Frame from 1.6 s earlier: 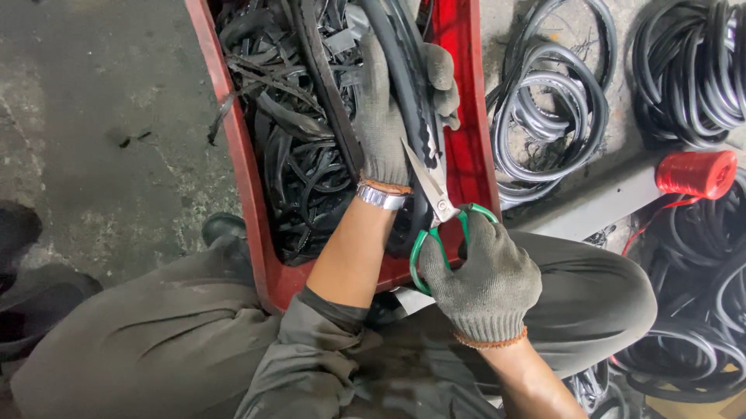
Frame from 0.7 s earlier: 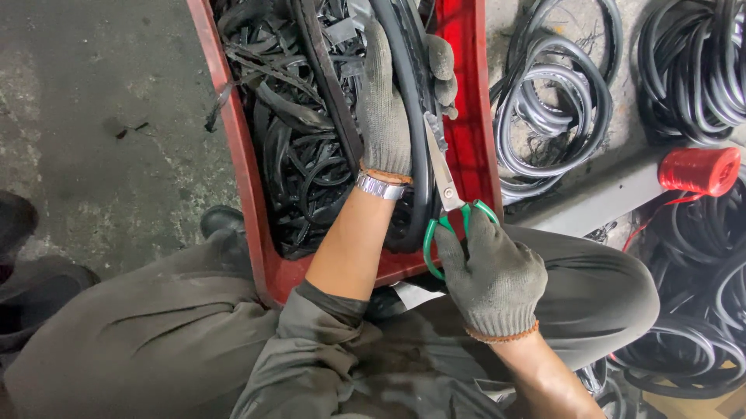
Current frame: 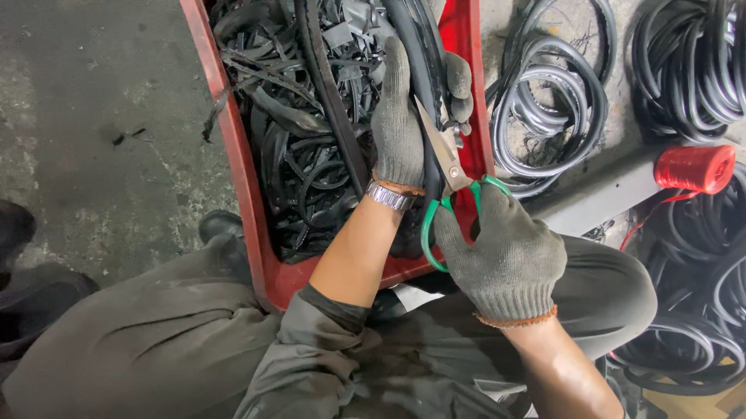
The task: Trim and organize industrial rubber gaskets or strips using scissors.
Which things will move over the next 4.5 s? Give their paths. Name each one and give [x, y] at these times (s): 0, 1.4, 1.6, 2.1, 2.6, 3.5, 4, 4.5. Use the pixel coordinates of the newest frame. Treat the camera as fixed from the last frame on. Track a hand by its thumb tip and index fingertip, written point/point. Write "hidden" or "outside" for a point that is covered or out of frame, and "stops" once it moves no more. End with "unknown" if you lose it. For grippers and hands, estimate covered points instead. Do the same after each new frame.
green-handled scissors: [455, 177] [461, 142] [463, 140] [475, 138] [472, 118] [510, 78] [475, 106] [531, 93]
black rubber gasket ring: [390, 93] [388, 93] [386, 94] [391, 103] [391, 103] [399, 102] [399, 115] [382, 152]
left hand: [392, 50]/[454, 70] [400, 54]/[447, 16] [402, 57]/[443, 43] [404, 56]/[447, 33] [404, 66]/[443, 53] [410, 55]/[451, 31] [397, 56]/[433, 42] [365, 84]/[425, 92]
right hand: [438, 209]/[478, 207] [442, 184]/[483, 169] [447, 182]/[485, 170] [466, 178]/[499, 180] [457, 159]/[493, 147] [508, 108]/[521, 103] [467, 147]/[486, 137] [505, 104]/[519, 115]

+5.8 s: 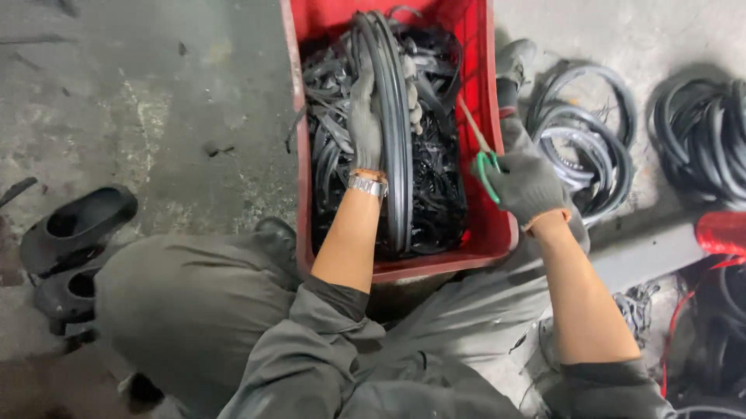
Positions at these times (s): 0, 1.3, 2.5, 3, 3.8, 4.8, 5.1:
green-handled scissors: [484, 154] [460, 191] [465, 180] [491, 180] [480, 183] [490, 176] [489, 162]
black rubber gasket ring: [387, 130] [413, 62] [421, 78] [427, 72] [431, 82] [429, 90] [430, 92]
left hand: [364, 67]/[407, 69] [378, 21]/[433, 56] [406, 37]/[455, 68] [407, 29]/[457, 60] [437, 83]/[478, 73] [436, 86]/[477, 77] [444, 93]/[486, 85]
right hand: [473, 167]/[487, 171] [448, 208]/[469, 194] [453, 200]/[480, 180] [477, 194]/[493, 185] [467, 202]/[495, 187] [480, 194]/[503, 186] [480, 182]/[503, 175]

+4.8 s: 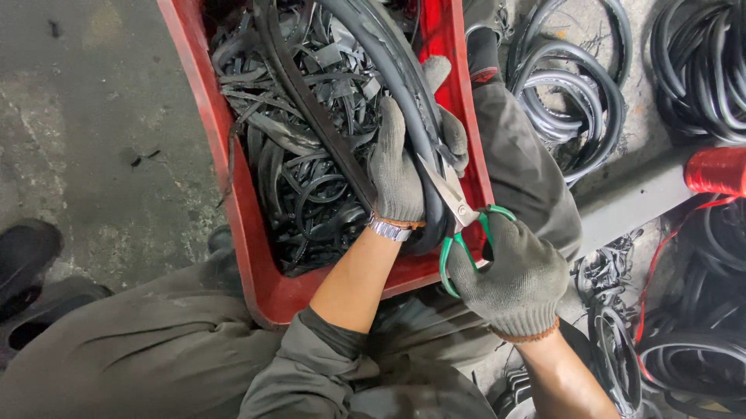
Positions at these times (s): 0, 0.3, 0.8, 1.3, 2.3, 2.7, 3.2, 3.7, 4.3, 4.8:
green-handled scissors: [463, 212] [461, 196] [458, 210] [451, 208] [444, 170] [444, 218] [436, 215] [436, 201] [437, 197] [445, 211]
black rubber gasket ring: [373, 102] [375, 102] [368, 102] [363, 100] [366, 101] [351, 97] [365, 93] [370, 94] [366, 97] [367, 99]
left hand: [379, 105]/[438, 70] [393, 110]/[451, 80] [380, 104]/[438, 73] [367, 102]/[429, 67] [371, 104]/[433, 75] [287, 40]/[382, 44] [356, 61]/[412, 42] [367, 79]/[414, 48] [361, 78]/[428, 99] [361, 80]/[424, 85]
right hand: [452, 237]/[480, 225] [451, 224]/[480, 213] [448, 240]/[473, 226] [440, 241]/[470, 226] [439, 207]/[464, 198] [438, 246]/[467, 223] [422, 240]/[456, 219] [418, 227]/[453, 220] [425, 227]/[456, 223] [433, 238]/[462, 215]

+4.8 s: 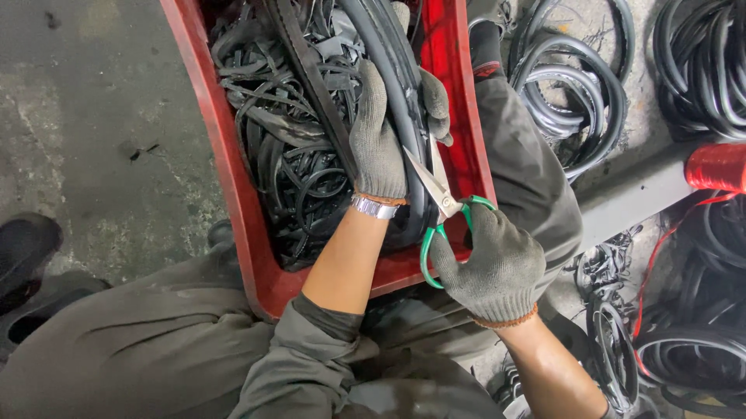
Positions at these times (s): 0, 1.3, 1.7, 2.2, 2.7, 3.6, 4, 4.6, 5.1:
green-handled scissors: [448, 205] [444, 178] [446, 162] [447, 179] [454, 174] [454, 150] [507, 155] [478, 184] [469, 218]
black rubber gasket ring: [371, 91] [372, 89] [373, 87] [373, 90] [374, 91] [375, 90] [381, 101] [369, 129] [384, 156]
left hand: [365, 71]/[429, 76] [376, 75]/[416, 32] [385, 84]/[436, 70] [380, 81]/[425, 42] [385, 81]/[438, 70] [398, 92]/[437, 61] [392, 86]/[444, 59] [394, 113]/[446, 147] [383, 145]/[432, 98]
right hand: [436, 232]/[465, 209] [431, 210]/[460, 196] [432, 194]/[470, 187] [429, 214]/[473, 203] [441, 207]/[475, 199] [437, 185]/[476, 184] [492, 179]/[505, 167] [462, 212]/[497, 192] [446, 257]/[469, 227]

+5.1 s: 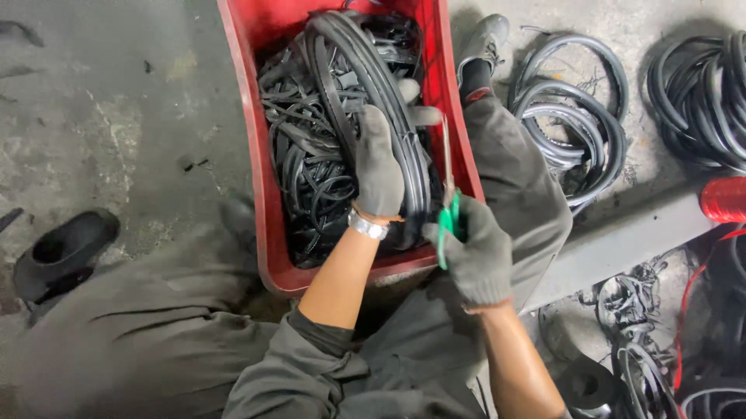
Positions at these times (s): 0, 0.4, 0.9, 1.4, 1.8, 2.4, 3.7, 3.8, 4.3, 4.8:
green-handled scissors: [449, 196] [444, 186] [444, 214] [460, 207] [421, 181] [397, 188] [416, 178] [423, 181] [408, 215] [404, 203]
black rubber gasket ring: [371, 128] [386, 118] [381, 134] [386, 93] [355, 80] [331, 86] [346, 93] [348, 93] [341, 99] [338, 100]
left hand: [366, 111]/[409, 90] [441, 151]/[430, 123] [337, 67]/[324, 81] [334, 0]/outside [339, 56]/[392, 63] [324, 74]/[365, 79] [343, 82]/[386, 102] [348, 86]/[391, 110] [343, 112]/[384, 122] [340, 109]/[376, 104]
right hand: [428, 227]/[451, 206] [425, 220]/[438, 202] [421, 243]/[435, 219] [423, 234]/[435, 206] [401, 204]/[406, 189] [390, 210]/[416, 185] [413, 195]/[425, 177] [420, 200]/[429, 182] [402, 236]/[421, 217] [395, 224]/[419, 203]

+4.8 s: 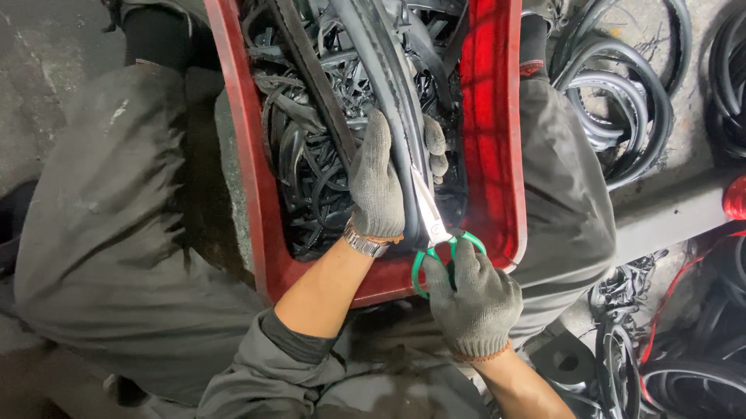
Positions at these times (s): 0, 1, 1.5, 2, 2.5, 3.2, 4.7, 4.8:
green-handled scissors: [437, 232] [428, 218] [436, 209] [440, 214] [434, 199] [448, 208] [456, 185] [453, 182]
left hand: [371, 116]/[420, 106] [368, 116]/[422, 125] [369, 116]/[423, 122] [383, 126]/[433, 132] [379, 126]/[427, 120] [395, 133]/[438, 122] [408, 137]/[441, 130] [406, 135]/[440, 133]
right hand: [425, 258]/[457, 235] [413, 248]/[452, 219] [425, 238]/[456, 221] [423, 239]/[459, 221] [418, 229]/[456, 224] [433, 235]/[467, 220] [439, 214]/[475, 219] [437, 213]/[472, 215]

